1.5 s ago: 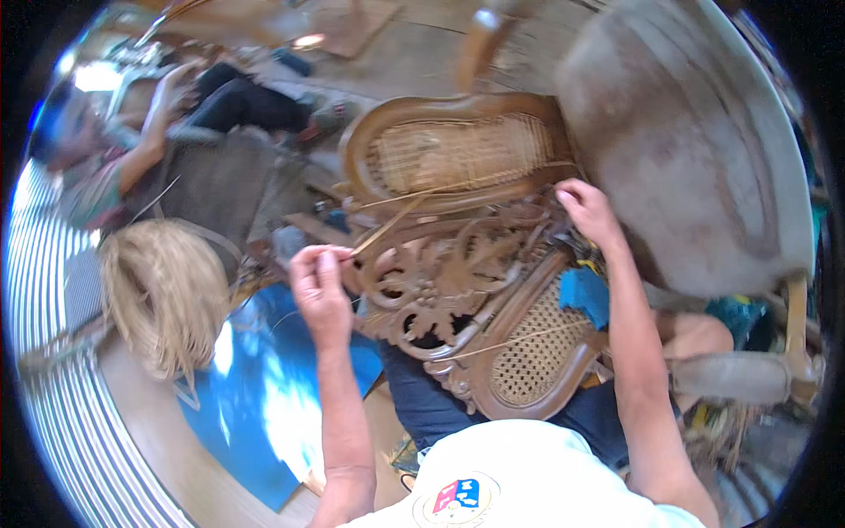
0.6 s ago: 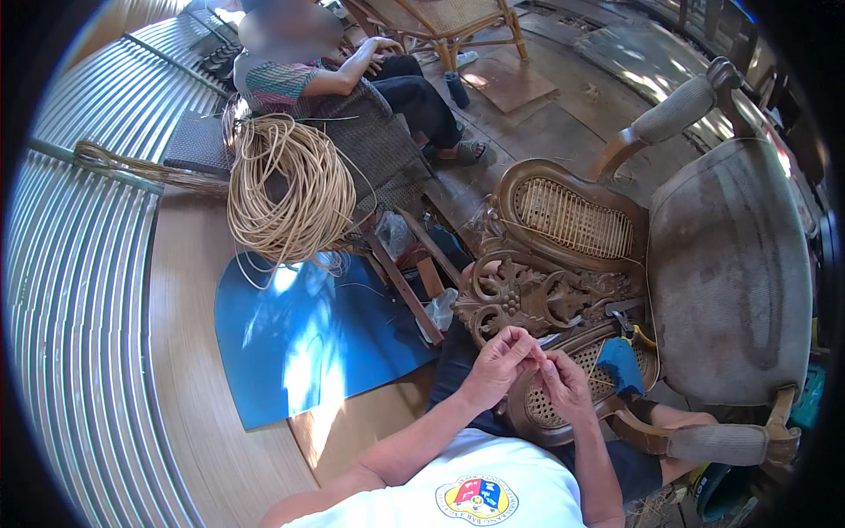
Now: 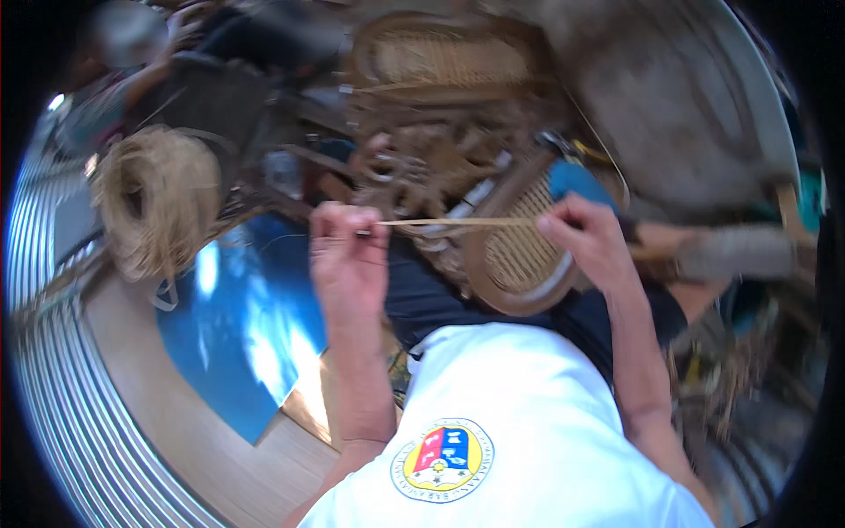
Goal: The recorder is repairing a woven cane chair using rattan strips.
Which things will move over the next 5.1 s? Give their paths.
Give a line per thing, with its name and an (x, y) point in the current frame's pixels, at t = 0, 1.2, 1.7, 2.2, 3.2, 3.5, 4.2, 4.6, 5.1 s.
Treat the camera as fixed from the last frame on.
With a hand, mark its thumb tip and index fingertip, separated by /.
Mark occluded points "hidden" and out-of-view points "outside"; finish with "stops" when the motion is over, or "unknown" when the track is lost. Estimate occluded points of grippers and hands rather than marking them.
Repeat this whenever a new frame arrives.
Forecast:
thin rattan strip: (462, 222) (489, 223) (398, 141) (679, 149) (492, 175) (239, 138) (559, 183) (555, 196) (554, 197)
blue cloth: (578, 183) (578, 183) (572, 187) (560, 212) (638, 149) (602, 134) (624, 177) stops
left hand: (345, 218)/(345, 219) (342, 203)/(344, 195) (296, 207)/(298, 201) (515, 178)/(512, 175) (328, 224)/(326, 233) (222, 242)/(226, 235) (478, 234)/(475, 233) (437, 255)/(433, 252) (423, 264)/(418, 264)
right hand: (541, 227)/(544, 228) (581, 240)/(580, 241) (566, 198)/(586, 171) (572, 214)/(566, 152) (649, 126)/(651, 124) (601, 145)/(621, 121) (550, 181)/(537, 178) (613, 155)/(604, 151) (630, 153)/(625, 151)

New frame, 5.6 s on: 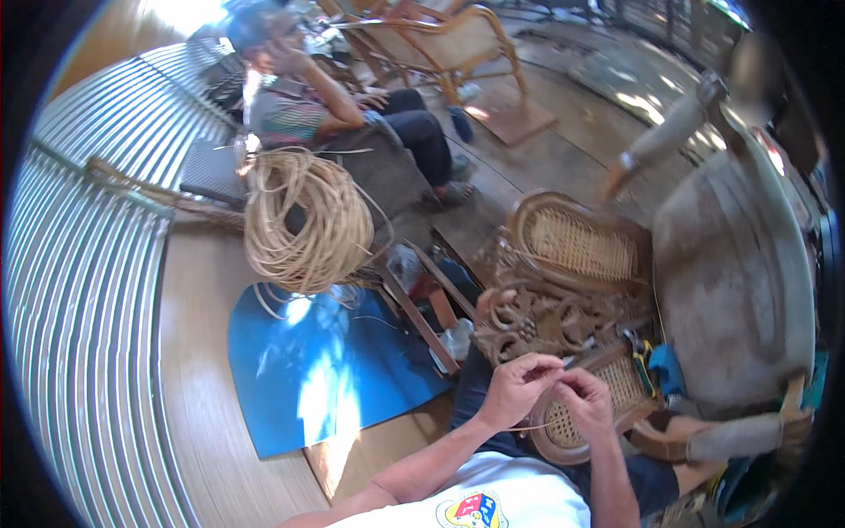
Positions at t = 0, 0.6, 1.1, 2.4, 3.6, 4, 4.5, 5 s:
thin rattan strip: (531, 426) (535, 346) (548, 341) (665, 317) (665, 317) (665, 317) (669, 304) (672, 293)
small pointed metal tool: hidden hidden hidden hidden hidden hidden (589, 298) (522, 296)
left hand: (555, 376)/(556, 359) (459, 335)/(457, 337) (471, 325)/(465, 326) (639, 312)/(630, 307) (640, 300)/(630, 283) (643, 300)/(635, 292) (590, 307)/(588, 315) (520, 303)/(527, 310)
right hand: (557, 385)/(555, 381) (596, 357)/(598, 355) (666, 379)/(672, 376) (575, 423)/(578, 417) (578, 425)/(578, 419) (581, 428)/(579, 415) (648, 356)/(649, 353) unknown

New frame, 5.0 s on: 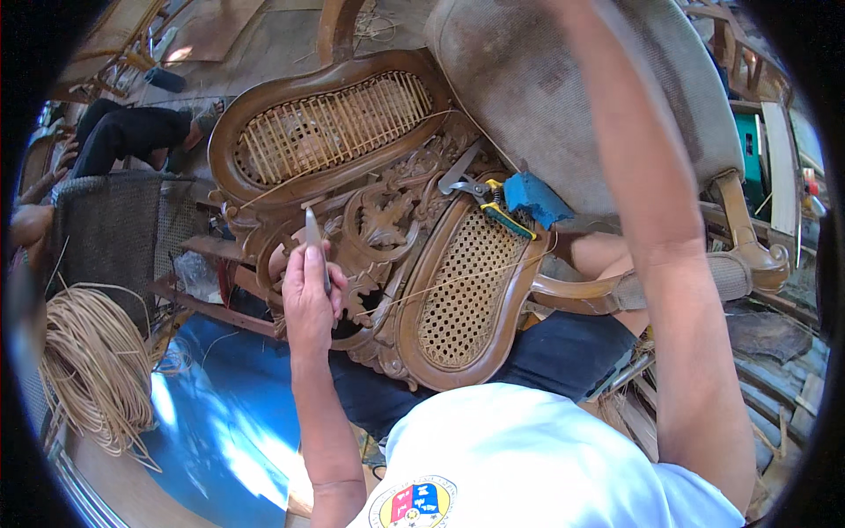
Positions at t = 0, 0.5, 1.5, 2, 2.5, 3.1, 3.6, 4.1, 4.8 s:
thin rattan strip: (523, 110) (520, 96) (537, 144) (535, 158) stops
small pointed metal tool: (314, 238) (391, 93) (418, 104) (419, 105) (421, 107) (421, 107) (416, 110) (415, 107) (422, 103)
left hand: (316, 249)/(332, 247) (386, 97)/(379, 102) (411, 103)/(406, 100) (414, 108)/(409, 102) (412, 108)/(409, 103) (414, 109)/(408, 103) (414, 115)/(408, 107) (412, 111)/(404, 102) (416, 104)/(414, 97)

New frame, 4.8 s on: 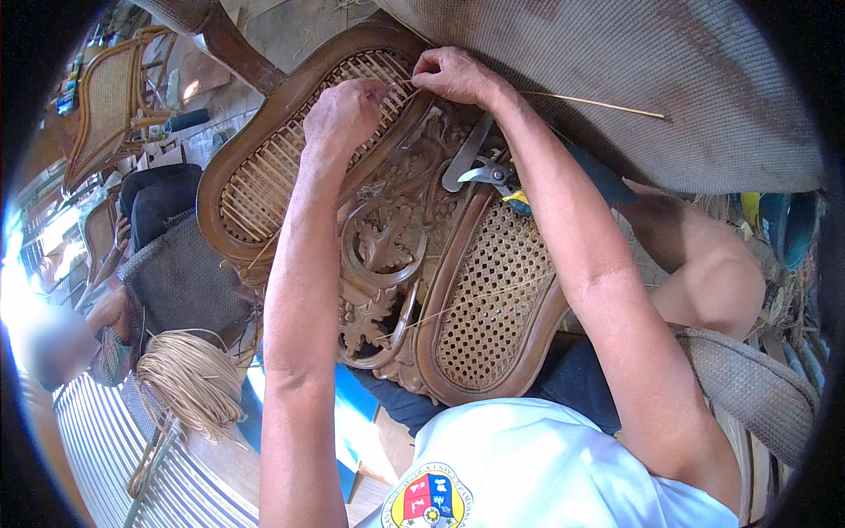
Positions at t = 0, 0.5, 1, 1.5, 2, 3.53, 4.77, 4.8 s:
thin rattan strip: (574, 99) (576, 102) (577, 101) (579, 101) (574, 102) (576, 103) (583, 123) (583, 123)

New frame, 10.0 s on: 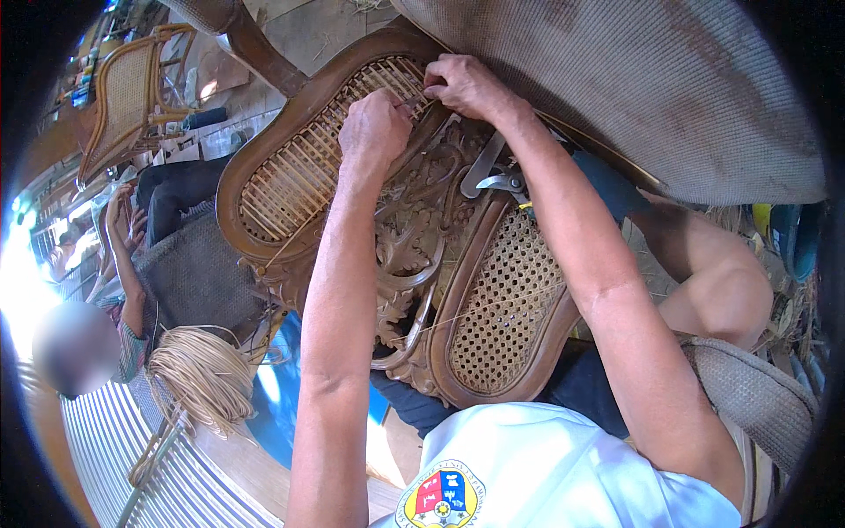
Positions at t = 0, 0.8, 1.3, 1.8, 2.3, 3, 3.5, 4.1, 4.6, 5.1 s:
thin rattan strip: (594, 140) (597, 145) (592, 142) (590, 142) (590, 142) (588, 142) (569, 130) (403, 132) (385, 90) (507, 77)
left hand: (402, 109)/(393, 106) (389, 103)/(394, 94) (390, 94)/(397, 85) (388, 95)/(408, 91) (391, 93)/(396, 92) (390, 109)/(382, 118) (404, 101)/(393, 98) (367, 192)/(351, 206) (360, 100)/(343, 110) (380, 111)/(392, 100)
right hand: (429, 91)/(430, 81) (433, 91)/(435, 84) (429, 93)/(429, 85) (429, 93)/(430, 87) (429, 93)/(429, 86) (426, 93)/(428, 86) (418, 98)/(420, 86) (445, 85)/(440, 79) (402, 88)/(398, 96) (411, 86)/(410, 82)

